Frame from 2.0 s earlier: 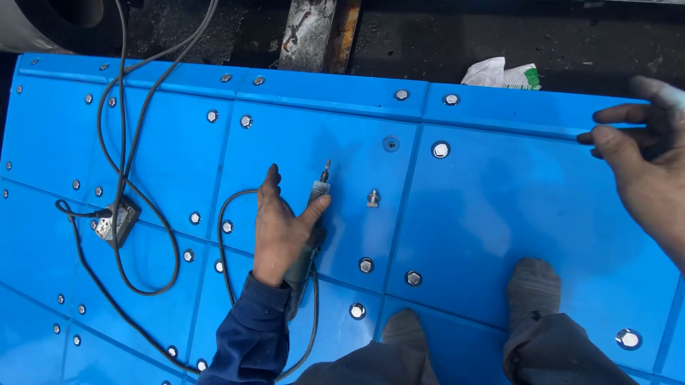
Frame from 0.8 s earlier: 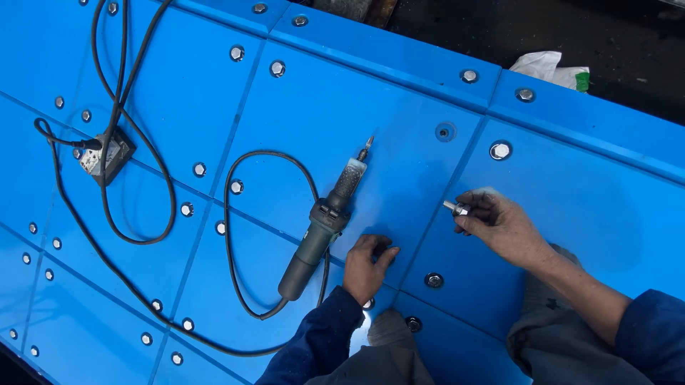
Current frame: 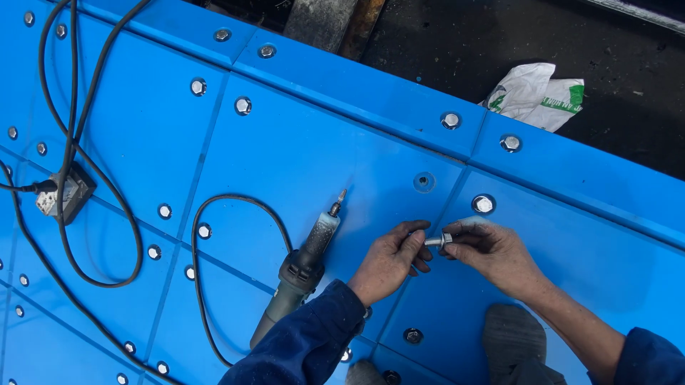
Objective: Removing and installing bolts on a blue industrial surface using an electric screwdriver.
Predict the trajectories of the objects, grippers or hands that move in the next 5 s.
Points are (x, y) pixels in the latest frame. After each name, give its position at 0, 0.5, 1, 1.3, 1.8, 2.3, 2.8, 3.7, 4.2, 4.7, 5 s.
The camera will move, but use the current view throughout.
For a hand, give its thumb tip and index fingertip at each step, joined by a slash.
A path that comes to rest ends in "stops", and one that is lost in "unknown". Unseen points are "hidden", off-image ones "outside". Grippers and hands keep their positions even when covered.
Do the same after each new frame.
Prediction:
silver hex bolt with washer: (439, 242) (470, 202) (422, 182) stops
left hand: (418, 232)/(429, 228) (408, 211)/(423, 184) (383, 325)/(382, 277) (380, 332)/(382, 281) (377, 337)/(381, 284) stops
right hand: (451, 251)/(447, 237) (483, 214)/(476, 201) (432, 191)/(432, 179) (432, 191)/(422, 183) (426, 194)/(434, 182) (425, 194)/(429, 180) (424, 199)/(424, 183) (442, 191)/(427, 180) (424, 190)/(436, 182) (448, 198)/(423, 183) (432, 197)/(435, 183)

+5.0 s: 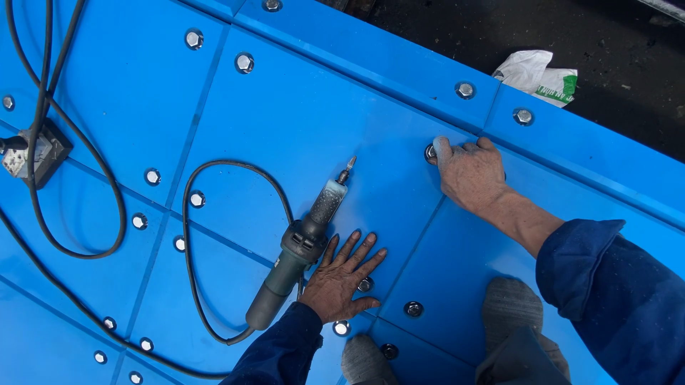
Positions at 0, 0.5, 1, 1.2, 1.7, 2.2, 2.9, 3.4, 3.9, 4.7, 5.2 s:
dark green corded electric tool: (300, 248) (300, 248) (300, 248) (300, 248) (300, 248) (300, 248) (300, 248) (300, 248) (306, 237) (289, 221) (281, 214)
silver hex bolt with washer: (431, 153) (441, 151) (444, 148) hidden hidden hidden hidden hidden (432, 149) stops
left hand: (382, 309)/(386, 254) (443, 167)/(424, 156) (438, 153)/(425, 154) (438, 153)/(428, 150) (436, 155)/(433, 148) (436, 153)/(429, 146) (438, 162)/(437, 160) (446, 151)/(442, 142) (367, 282)/(346, 244) unknown
right hand: (441, 166)/(445, 153) (507, 177)/(528, 151) (504, 184)/(522, 156) (505, 189)/(522, 160) (507, 187)/(524, 166) (506, 186)/(524, 165) (506, 185)/(524, 165) (514, 180)/(524, 167) (484, 150)/(495, 136) outside/(575, 374) unknown

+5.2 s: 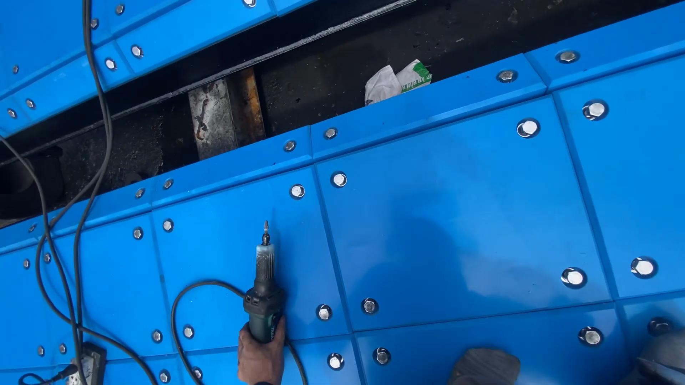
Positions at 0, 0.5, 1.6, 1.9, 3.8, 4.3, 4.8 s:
dark green corded electric tool: (263, 302) (279, 295) (265, 272) stops
left hand: (283, 325)/(246, 330) (287, 320)/(255, 323) (245, 248)/(189, 234) (272, 177)/(237, 142) unknown

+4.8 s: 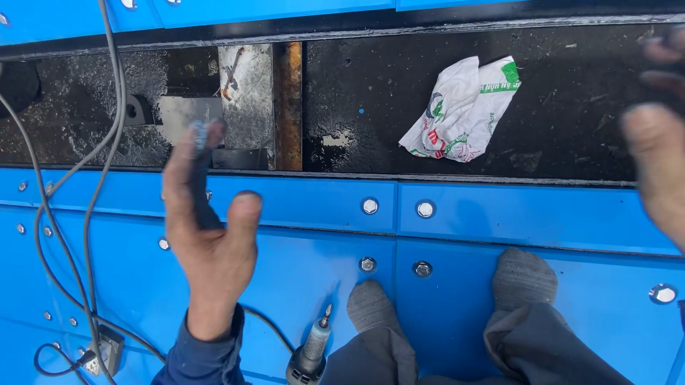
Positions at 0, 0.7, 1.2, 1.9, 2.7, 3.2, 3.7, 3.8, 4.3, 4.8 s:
left hand: (259, 190)/(196, 131) (383, 247)/(373, 178) (377, 196)/(373, 181) (383, 208)/(372, 192) (366, 205)/(365, 190) (273, 175)/(267, 171) (270, 175)/(269, 172) (265, 174)/(263, 167) (215, 188)/(207, 200) (208, 194)/(208, 202)
right hand: (615, 120)/(650, 68) (435, 239)/(433, 185) (428, 238)/(425, 183) (438, 217)/(432, 202) (413, 217)/(410, 199) (380, 212)/(371, 199) (384, 209)/(375, 194) (384, 209)/(377, 194) (381, 205)/(386, 191) (371, 209)/(384, 197)

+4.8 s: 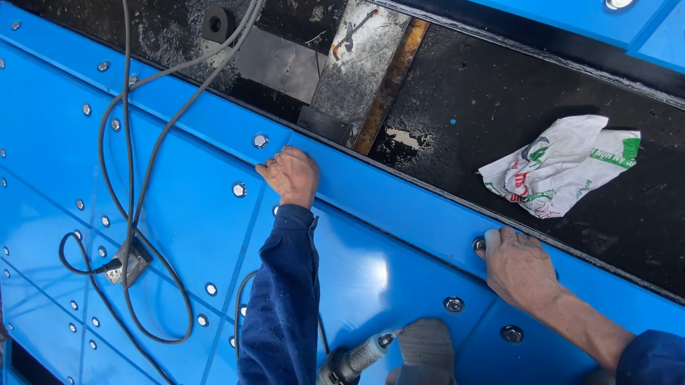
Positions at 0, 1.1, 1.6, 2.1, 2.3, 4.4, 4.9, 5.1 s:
dark green corded electric tool: (348, 365) hidden hidden hidden hidden hidden outside outside
left hand: (292, 158)/(288, 166) (521, 330)/(539, 243) (522, 314)/(540, 243) (503, 327)/(533, 255) (495, 311)/(528, 241) unknown
right hand: (475, 252)/(493, 245) (667, 330)/(683, 314) unknown

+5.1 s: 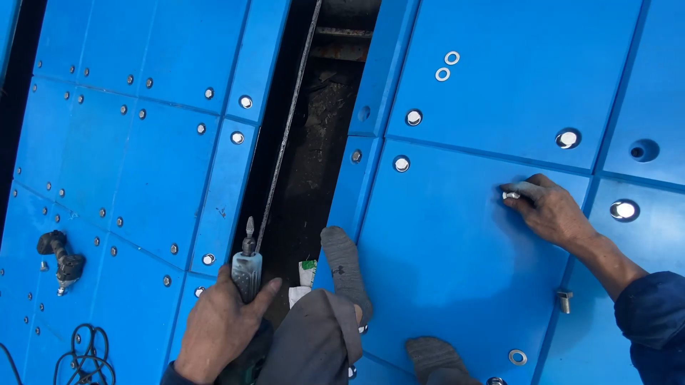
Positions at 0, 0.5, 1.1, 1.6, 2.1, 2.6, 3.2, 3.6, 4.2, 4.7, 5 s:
dark green corded electric tool: (247, 294) (440, 143) (476, 133) (476, 133) (476, 133) (476, 133) (476, 133) (476, 133) (476, 133) (475, 130) (469, 123)
silver hex bolt with washer: (511, 195) (656, 218) (574, 270) (507, 222) (385, 86) (371, 61) (499, 22) (505, 21) stops
left hand: (268, 288)/(221, 281) (461, 148)/(437, 133) (440, 79)/(439, 76) (353, 128)/(353, 125) (352, 130)/(352, 129) (356, 124)/(353, 129) (344, 128)/(356, 133) (350, 131)/(358, 135) (349, 134)/(357, 139) (342, 137)/(355, 144) (344, 141)/(354, 146)
right hand: (512, 200)/(515, 186) (662, 214)/(634, 212) (567, 279)/(569, 281) (508, 239)/(523, 226) (402, 105)/(404, 104) (391, 87)/(390, 80) (521, 38)/(532, 32) (575, 73)/(597, 61) (524, 93)/(560, 111) (492, 91)/(526, 105) (488, 87)/(520, 104)

